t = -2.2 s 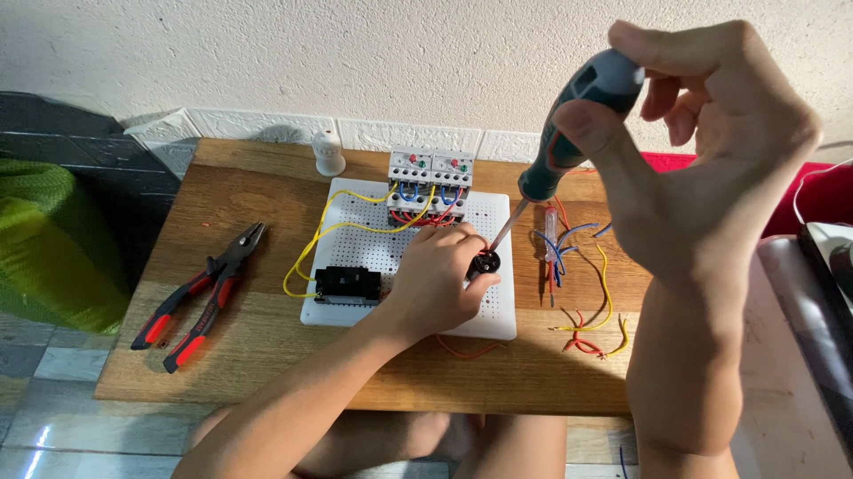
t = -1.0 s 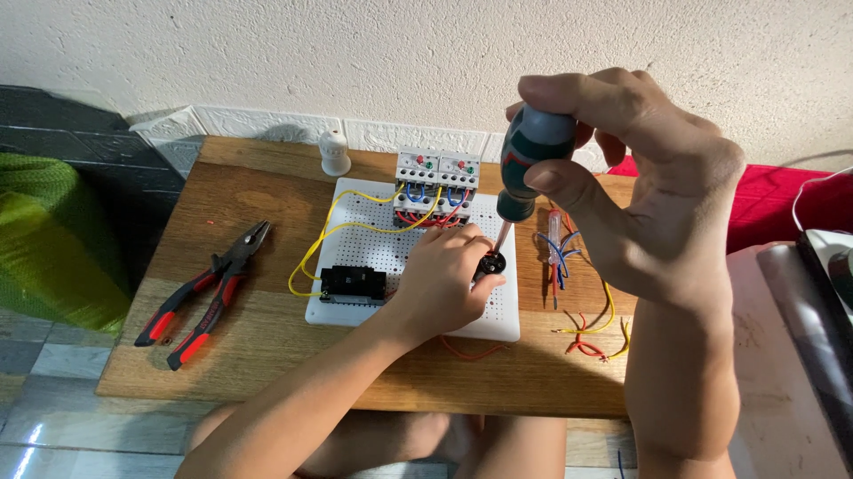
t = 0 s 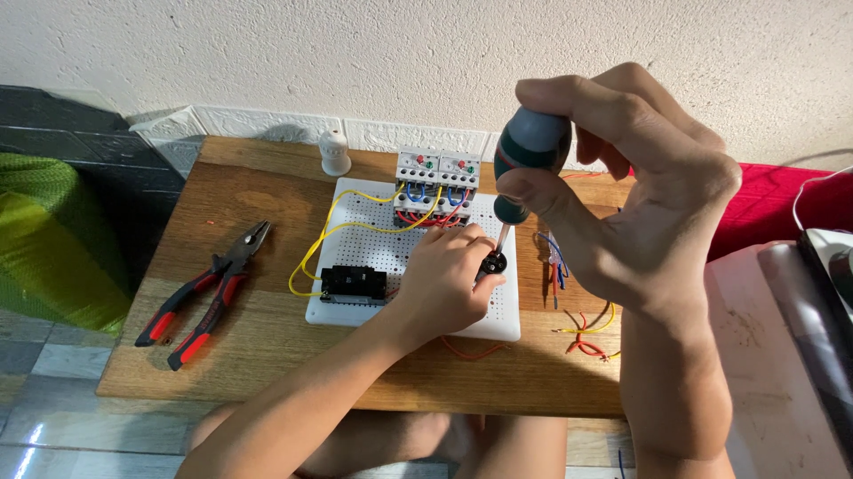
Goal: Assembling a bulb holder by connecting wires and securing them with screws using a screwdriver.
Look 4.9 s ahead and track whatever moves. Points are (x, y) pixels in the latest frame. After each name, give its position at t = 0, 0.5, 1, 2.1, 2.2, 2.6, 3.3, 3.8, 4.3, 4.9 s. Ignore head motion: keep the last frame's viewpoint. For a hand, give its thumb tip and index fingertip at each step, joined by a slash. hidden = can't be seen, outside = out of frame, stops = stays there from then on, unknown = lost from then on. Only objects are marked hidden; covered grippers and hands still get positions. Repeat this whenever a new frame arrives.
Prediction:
green-handled screwdriver: (514, 200) (524, 196) (540, 183) (622, 186) (630, 181) (573, 192) (532, 223) (537, 226) (529, 229) (529, 229)
black round bulb holder: (494, 263) (494, 263) (492, 264) (506, 246) stops
left hand: (501, 279)/(492, 253) (501, 280)/(492, 251) (502, 277)/(495, 248) (470, 262)/(469, 279) (478, 270)/(479, 269) (482, 267)/(490, 259) (485, 273)/(478, 278) (485, 344)/(467, 329) (463, 366)/(457, 352) (454, 354)/(458, 353)
right hand: (498, 169)/(530, 95) (501, 161)/(545, 87) (504, 150)/(544, 66) (606, 81)/(626, 40) (590, 77)/(605, 51) (527, 127)/(537, 117) (513, 173)/(526, 161) (516, 184)/(520, 174) (522, 176)/(544, 169) (547, 224)/(557, 211)

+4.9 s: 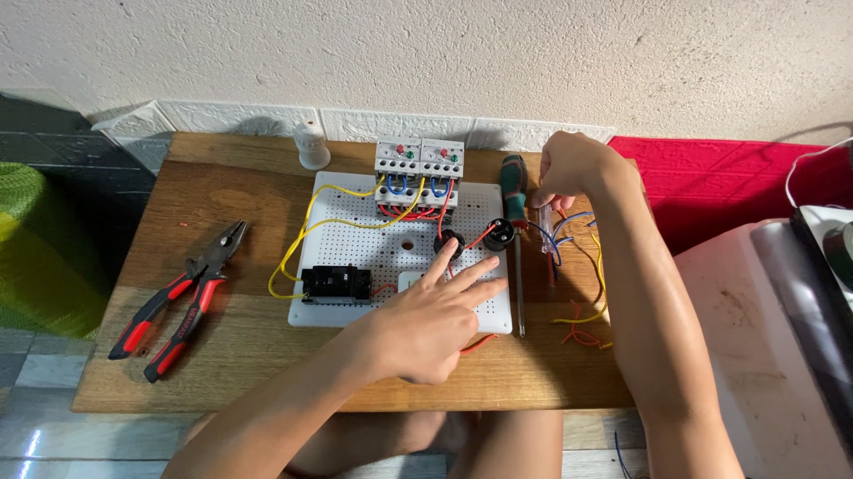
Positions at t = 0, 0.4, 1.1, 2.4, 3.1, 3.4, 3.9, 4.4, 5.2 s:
clear tester screwdriver with red cap: (546, 237) (549, 229) (559, 208) hidden hidden hidden (502, 229) (522, 193) (488, 240)
short red wire: (469, 347) (488, 271) (461, 222) (439, 179) (430, 187) (424, 179) (443, 224) hidden hidden
black round bulb holder: (449, 243) (449, 243) (449, 243) (449, 243) (449, 243) (449, 243) (482, 239) (496, 214) (484, 222)
left hand: (446, 351)/(450, 349) (462, 297)/(458, 299) (445, 232)/(463, 199) (427, 191)/(433, 171) (435, 195)/(434, 176) (446, 210)/(447, 199) (455, 231)/(463, 227) (454, 255)/(463, 256) (496, 263)/(489, 247)
right hand: (538, 212)/(547, 198) (538, 199)/(546, 185) (564, 160)/(552, 166) (505, 196)/(471, 201) (462, 243)/(471, 224) (462, 257)/(468, 237) (503, 211)/(501, 214) (534, 182)/(516, 172) (496, 190)/(491, 131)

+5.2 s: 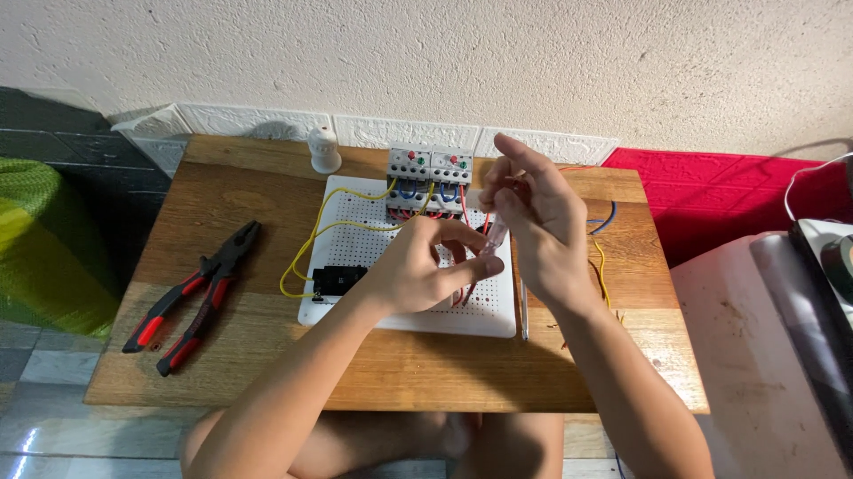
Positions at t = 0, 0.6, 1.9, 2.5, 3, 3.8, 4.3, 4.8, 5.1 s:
clear tester screwdriver with red cap: (494, 239) (453, 215) (457, 221) (442, 199) (441, 197) (449, 209) (446, 204) (458, 208) (469, 208)
short red wire: hidden (474, 203) hidden (477, 258) (484, 243) (476, 245) (474, 221) hidden hidden
left hand: (500, 264)/(493, 249) (468, 227)/(467, 245) (467, 232)/(465, 252) (453, 210)/(450, 220) (459, 210)/(447, 223) (464, 216)/(463, 212) (465, 215)/(463, 204) (463, 220)/(459, 208) (473, 214)/(495, 156)
right hand: (501, 194)/(497, 138) (500, 209)/(482, 203) (460, 253)/(464, 196) (498, 289)/(480, 273) (493, 262)/(482, 240) (480, 268)/(473, 258) (476, 233)/(475, 230) (467, 230)/(472, 224) (460, 233)/(466, 224)

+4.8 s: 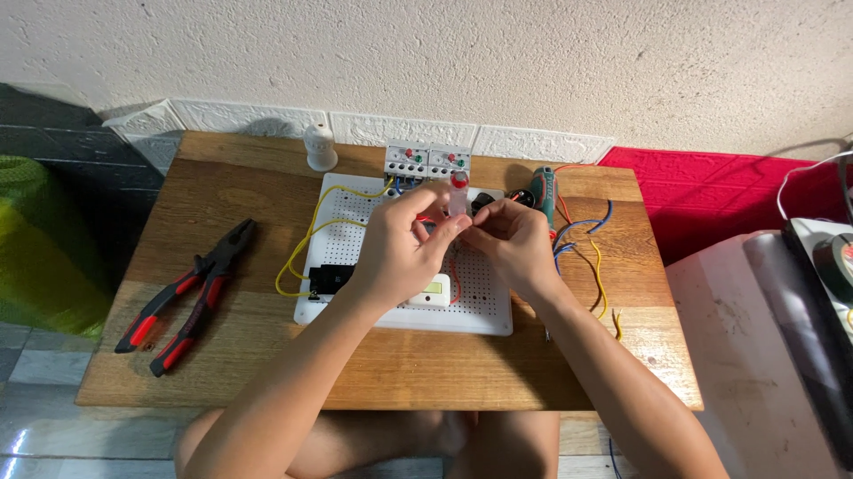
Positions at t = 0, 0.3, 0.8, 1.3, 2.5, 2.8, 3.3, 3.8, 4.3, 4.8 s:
clear tester screwdriver with red cap: (457, 205) (469, 205) (469, 192) (459, 192) (462, 190) (458, 189) (460, 186) (474, 193) (487, 172) hidden
left hand: (462, 217)/(458, 205) (473, 211)/(495, 153) (478, 185)/(497, 148) (472, 188)/(484, 153) (475, 189)/(486, 153) (473, 188)/(484, 153) (470, 188)/(486, 149) (479, 194)/(502, 164) (467, 192)/(497, 161) (483, 207)/(480, 170)
right hand: (465, 227)/(471, 221) (458, 230)/(465, 221) (458, 228)/(459, 223) (455, 223)/(463, 218) (461, 211)/(461, 205) (460, 218)/(464, 204) (457, 218)/(462, 212) (454, 215)/(460, 210) (452, 215)/(456, 205) (456, 223)/(462, 214)

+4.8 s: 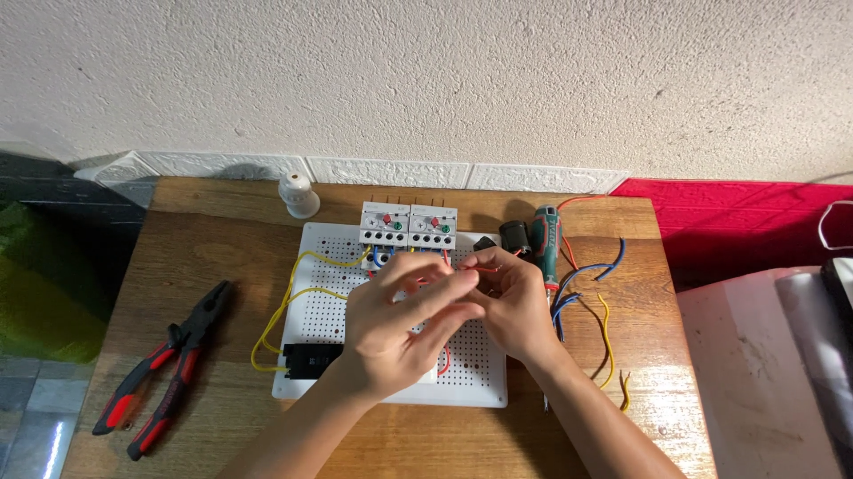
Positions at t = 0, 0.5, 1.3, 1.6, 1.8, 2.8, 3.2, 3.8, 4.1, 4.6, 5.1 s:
short red wire: (485, 270) (479, 270) (476, 276) (477, 278) (477, 280) (468, 275) (457, 274) hidden hidden hidden hidden
left hand: (474, 306)/(469, 274) (466, 290)/(466, 267) (443, 290)/(457, 262) (444, 290)/(458, 262) (444, 288)/(458, 261) (445, 287)/(456, 258) (445, 285)/(459, 257) (447, 278)/(461, 244) (443, 280)/(463, 246) (461, 287)/(473, 255) (465, 284)/(477, 249)
right hand: (453, 283)/(460, 273) (459, 285)/(460, 273) (451, 281)/(460, 272) (452, 282)/(459, 279) (453, 282)/(459, 279) (448, 284)/(453, 282) (450, 292)/(444, 271) (455, 279)/(455, 246) (455, 281)/(457, 241) (464, 281)/(463, 243) (455, 284)/(456, 244)

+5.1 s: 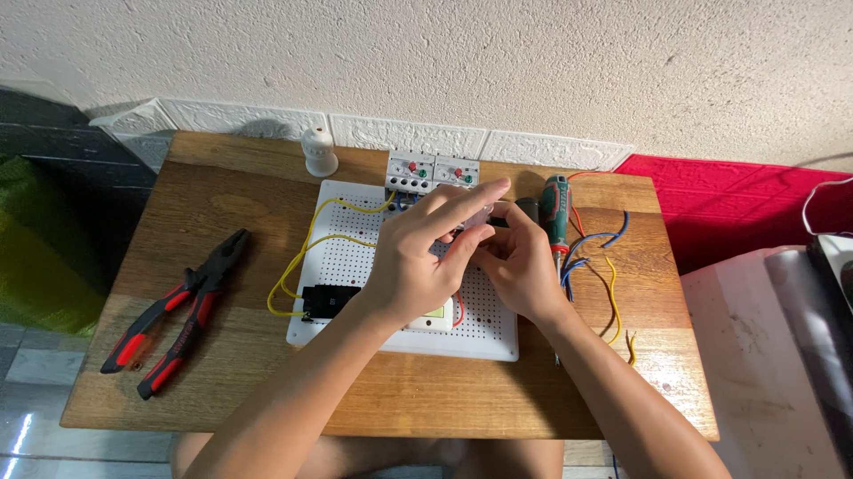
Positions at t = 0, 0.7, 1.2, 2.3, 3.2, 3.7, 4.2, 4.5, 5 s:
clear tester screwdriver with red cap: (477, 218) (472, 216) (466, 223) (463, 217) (474, 217) (488, 220) (480, 223) (475, 236) (490, 230)
left hand: (488, 225)/(505, 182) (485, 221)/(499, 181) (492, 230)/(499, 185) (478, 217)/(492, 184) (489, 221)/(501, 184) (482, 227)/(509, 190) (485, 229)/(506, 198) (489, 238)/(509, 205) (490, 231)/(515, 205)
right hand: (467, 246)/(469, 208) (464, 248)/(465, 220) (467, 246)/(470, 233) (453, 251)/(456, 229) (462, 247)/(464, 234) (468, 247)/(466, 236) (466, 248)/(463, 233) (469, 245)/(464, 233) (477, 250)/(470, 240)

